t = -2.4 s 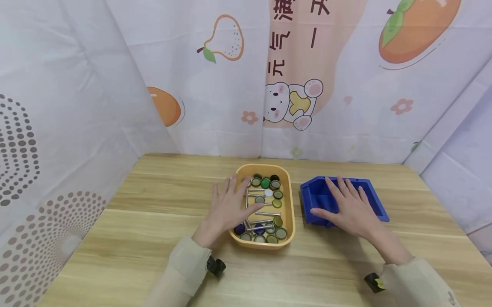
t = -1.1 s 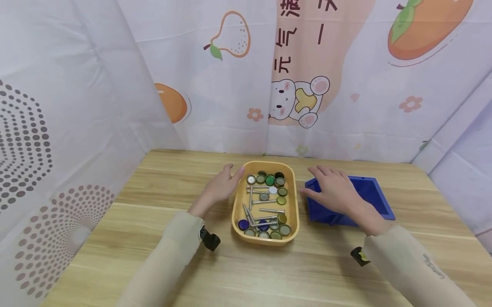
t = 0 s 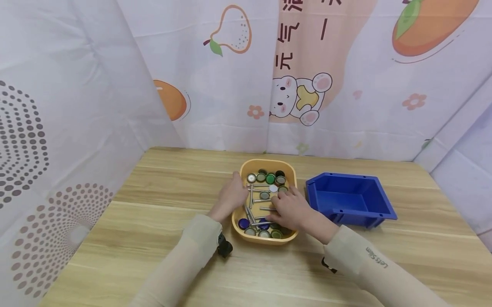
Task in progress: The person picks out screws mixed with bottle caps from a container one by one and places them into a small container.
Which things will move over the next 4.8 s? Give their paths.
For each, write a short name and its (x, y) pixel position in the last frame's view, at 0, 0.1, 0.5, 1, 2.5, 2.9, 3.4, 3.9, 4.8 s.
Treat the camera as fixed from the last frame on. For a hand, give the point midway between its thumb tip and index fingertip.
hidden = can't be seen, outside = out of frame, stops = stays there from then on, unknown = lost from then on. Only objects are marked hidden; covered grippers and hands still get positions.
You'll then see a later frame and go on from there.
silver screw: (263, 217) (263, 217) (266, 216) (267, 215) (287, 177) (310, 170) (324, 174) (329, 184) (319, 205)
right hand: (276, 215) (276, 215) (275, 219) (273, 215) (291, 184) (314, 177) (330, 181) (336, 193) (320, 185)

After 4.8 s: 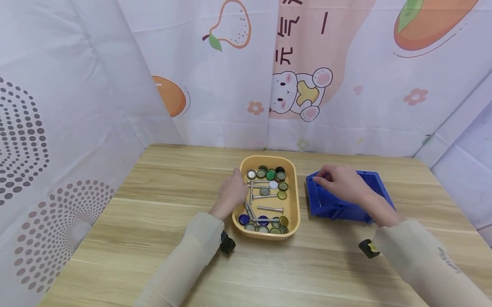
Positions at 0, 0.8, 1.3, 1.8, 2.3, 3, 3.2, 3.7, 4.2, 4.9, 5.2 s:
silver screw: (270, 209) (270, 209) (270, 209) (265, 209) (265, 213) (265, 212) (263, 211) (259, 200) (261, 193) (288, 170) (305, 165)
right hand: (321, 181) (286, 193) (277, 206) (272, 214) (272, 219) (271, 215) (271, 217) (265, 207) (268, 200) (294, 178) (313, 173)

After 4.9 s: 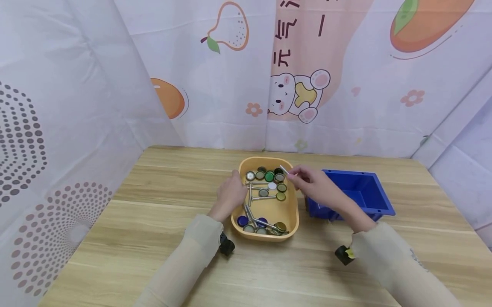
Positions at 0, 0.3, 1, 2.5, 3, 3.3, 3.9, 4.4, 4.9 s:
silver screw: (286, 171) (303, 166) (327, 172) (324, 200) stops
right hand: (293, 179) (311, 174) (336, 180) (313, 183) (293, 187) (283, 195) (274, 213) (273, 230) (272, 226)

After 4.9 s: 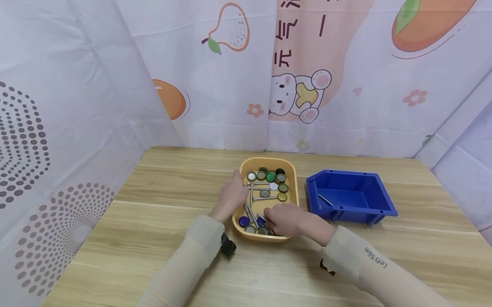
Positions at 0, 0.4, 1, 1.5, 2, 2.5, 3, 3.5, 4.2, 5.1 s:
silver screw: (264, 218) (262, 214) (260, 206) (260, 207) (259, 202) (265, 191) (283, 179) (306, 171) (328, 174) (335, 191)
right hand: (274, 226) (272, 221) (269, 216) (266, 213) (265, 209) (274, 198) (291, 187) (314, 177) (338, 182) (336, 184)

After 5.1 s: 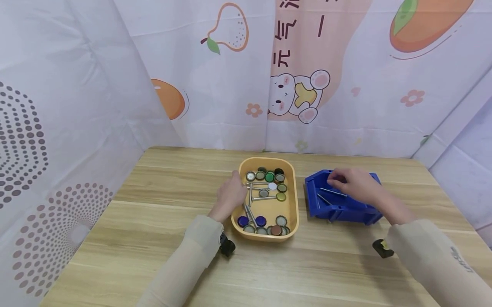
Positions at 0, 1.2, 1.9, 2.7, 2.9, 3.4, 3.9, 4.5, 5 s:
silver screw: (264, 199) (264, 199) (261, 200) (261, 199) (262, 200) (260, 202) (257, 196) (264, 182) (286, 173)
right hand: (335, 184) (274, 190) (265, 204) (267, 202) (268, 203) (264, 209) (262, 202) (271, 189) (293, 179)

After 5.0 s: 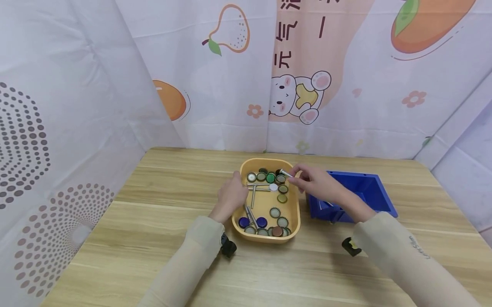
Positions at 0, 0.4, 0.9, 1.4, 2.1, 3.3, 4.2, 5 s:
silver screw: (287, 174) (307, 171) (324, 175) (330, 186) (334, 196) hidden (335, 197) (335, 197)
right hand: (294, 180) (315, 177) (332, 180) (339, 191) (336, 189) (279, 189) (257, 219) (265, 214)

